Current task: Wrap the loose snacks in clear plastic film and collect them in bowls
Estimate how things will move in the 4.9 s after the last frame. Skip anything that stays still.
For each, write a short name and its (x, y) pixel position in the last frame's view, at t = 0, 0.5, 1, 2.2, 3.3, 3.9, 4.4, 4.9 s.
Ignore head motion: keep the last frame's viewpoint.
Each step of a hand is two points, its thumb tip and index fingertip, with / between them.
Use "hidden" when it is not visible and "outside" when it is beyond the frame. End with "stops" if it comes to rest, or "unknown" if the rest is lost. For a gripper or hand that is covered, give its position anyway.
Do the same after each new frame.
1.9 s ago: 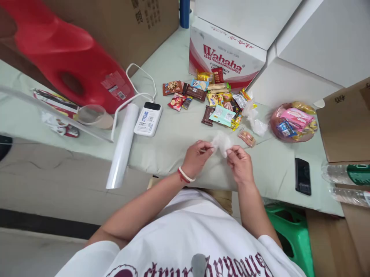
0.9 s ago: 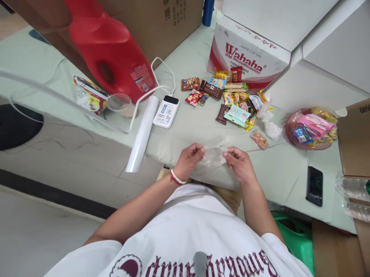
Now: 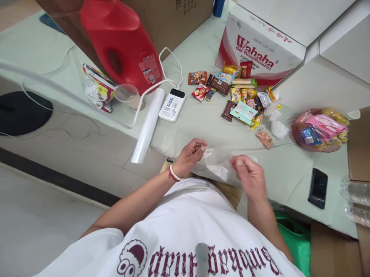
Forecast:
clear plastic film sheet: (219, 165) (213, 160) (217, 162) (222, 157) (214, 146) (228, 149) (220, 148) (220, 148)
left hand: (207, 146)/(206, 147) (208, 147)/(204, 152) (217, 158)/(214, 163) (216, 141)/(215, 134) (189, 125)/(187, 123) (202, 144)/(205, 132) (216, 146)/(221, 136) (203, 151)/(207, 139)
right hand: (233, 161)/(230, 162) (209, 160)/(209, 162) (219, 157)/(216, 160) (235, 168)/(234, 172) (243, 134)/(241, 138) (258, 139)/(259, 143) (232, 115)/(225, 111) (235, 114)/(234, 105)

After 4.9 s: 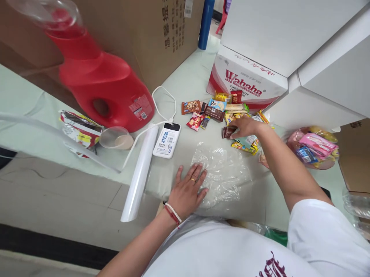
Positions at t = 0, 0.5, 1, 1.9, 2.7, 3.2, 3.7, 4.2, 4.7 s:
clear plastic film sheet: (221, 175) (221, 175) (221, 175) (221, 175) (220, 168) (219, 167) (218, 166) (212, 172) (230, 174)
dark brown snack packet: (230, 132) (214, 108) (221, 148) (216, 174) (221, 173) (221, 173) (221, 173) (218, 171) (229, 173)
dark brown snack packet: (214, 113) (213, 112) (220, 150) (216, 175) (221, 174) (221, 174) (221, 174) (218, 172) (227, 173)
left hand: (206, 187)/(208, 171) (206, 186)/(208, 171) (206, 187)/(207, 167) (188, 199)/(204, 181) (196, 160)/(192, 159) (200, 159)/(192, 151) (195, 159)/(192, 150) (191, 162)/(194, 160) (220, 173)/(227, 173)
right hand: (232, 138)/(230, 129) (214, 115)/(218, 109) (222, 156)/(224, 150) (218, 185)/(218, 166) (245, 165)/(243, 167) (223, 149)/(219, 147) (221, 155)/(219, 150) (228, 182)/(212, 173) (235, 179)/(228, 172)

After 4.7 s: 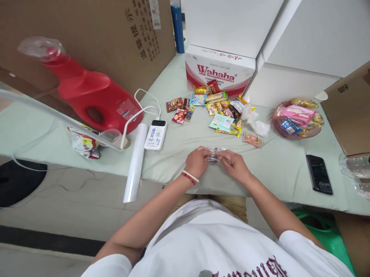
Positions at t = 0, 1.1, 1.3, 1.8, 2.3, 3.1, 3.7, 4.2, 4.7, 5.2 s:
clear plastic film sheet: (214, 155) (267, 147) (326, 136) (308, 128) stops
dark brown snack packet: (214, 155) (267, 147) (326, 136) (308, 128) stops
dark brown snack packet: (214, 156) (265, 148) (325, 138) (307, 129) hidden hidden hidden hidden hidden hidden
clear plastic film sheet: hidden (259, 127) (259, 127) (259, 127) (258, 125) (241, 144) (220, 166) (208, 163) (200, 170) (208, 167)
left hand: (206, 156)/(214, 156) (217, 160)/(213, 158) (194, 164)/(189, 162) (193, 168)/(187, 164) (192, 170)/(188, 166) (188, 173)/(187, 172) (208, 166)/(206, 167) (208, 163)/(202, 168) (188, 172)/(181, 170) (195, 160)/(194, 165)
right hand: (219, 159)/(214, 154) (278, 153)/(272, 148) (344, 132)/(343, 129) (317, 127)/(314, 124) (269, 130)/(266, 127) unknown

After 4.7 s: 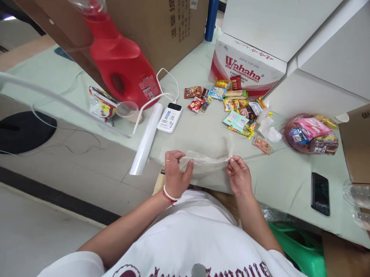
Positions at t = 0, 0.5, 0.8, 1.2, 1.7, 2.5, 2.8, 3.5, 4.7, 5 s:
clear plastic film sheet: (207, 161) (215, 160) (209, 158) (213, 163) (217, 157) (215, 157) (222, 158) (216, 157) stops
red snack packet: (196, 105) (196, 105) (196, 105) (196, 105) (196, 105) (196, 105) (196, 105) (196, 105) (220, 126) (214, 155)
black and orange snack packet: (245, 112) (245, 112) (245, 112) (245, 112) (245, 112) (245, 112) (245, 112) (251, 104) (215, 149) (215, 149)
left hand: (196, 160)/(189, 156) (205, 149)/(203, 155) (190, 145)/(190, 152) (207, 153)/(205, 155) (209, 142)/(200, 147) (188, 145)/(185, 145) (198, 148)/(203, 145) (199, 156)/(199, 140) stops
right hand: (230, 159)/(231, 160) (235, 159)/(234, 160) (233, 160)/(233, 163) (232, 158)/(231, 161) (242, 154)/(242, 156) (240, 157)/(246, 152) (256, 136)/(255, 133) (243, 108)/(244, 104) (217, 116)/(211, 115) (210, 143)/(204, 138)

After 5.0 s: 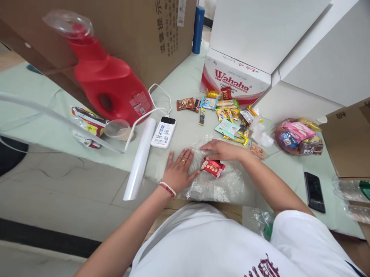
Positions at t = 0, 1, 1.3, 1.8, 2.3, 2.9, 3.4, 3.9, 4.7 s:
clear plastic film sheet: (217, 175) (217, 175) (217, 175) (217, 175) (211, 165) (210, 158) (214, 158) (208, 165) (221, 167)
black and orange snack packet: (212, 162) (212, 162) (212, 162) (212, 162) (212, 162) (212, 162) (212, 162) (214, 159) (220, 162)
left hand: (198, 170)/(195, 152) (197, 168)/(194, 151) (190, 168)/(196, 155) (187, 200)/(197, 177) (194, 187)/(202, 177) (187, 155)/(182, 153) (193, 153)/(189, 155) (185, 155)/(185, 156) (216, 165)/(217, 158)
right hand: (208, 156)/(201, 151) (213, 169)/(207, 157) (212, 174)/(208, 155) (232, 184)/(226, 184) (226, 161)/(227, 163) (229, 154)/(231, 157) (213, 142)/(210, 142) (213, 175)/(203, 171) (230, 155)/(234, 148)

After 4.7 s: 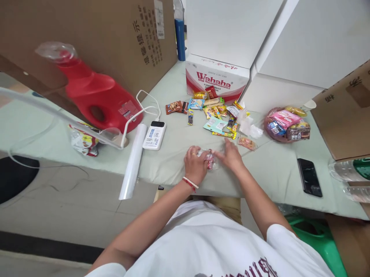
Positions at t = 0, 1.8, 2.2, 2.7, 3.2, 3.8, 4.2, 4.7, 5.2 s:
clear plastic film sheet: (210, 161) hidden (307, 103) (281, 107) stops
red snack packet: (209, 162) hidden (305, 103) (281, 107) stops
clear plastic film sheet: (253, 130) (253, 130) (253, 130) (245, 128) (245, 126) (212, 161) (207, 161) (199, 160) (203, 167)
left hand: (206, 160)/(207, 154) (181, 172)/(185, 169) (183, 172)/(186, 168) (182, 173)/(186, 169) (179, 174)/(182, 172) (200, 161)/(197, 164) (200, 164)/(199, 162) (187, 151)/(185, 160) (197, 173)/(188, 172)
right hand: (218, 149)/(223, 142) (285, 105)/(286, 107) (285, 98)/(289, 103) (249, 134)/(246, 134) (246, 129)/(244, 131) (217, 158)/(218, 160) (211, 161)/(212, 163) (210, 160)/(212, 162) (212, 158)/(213, 159)

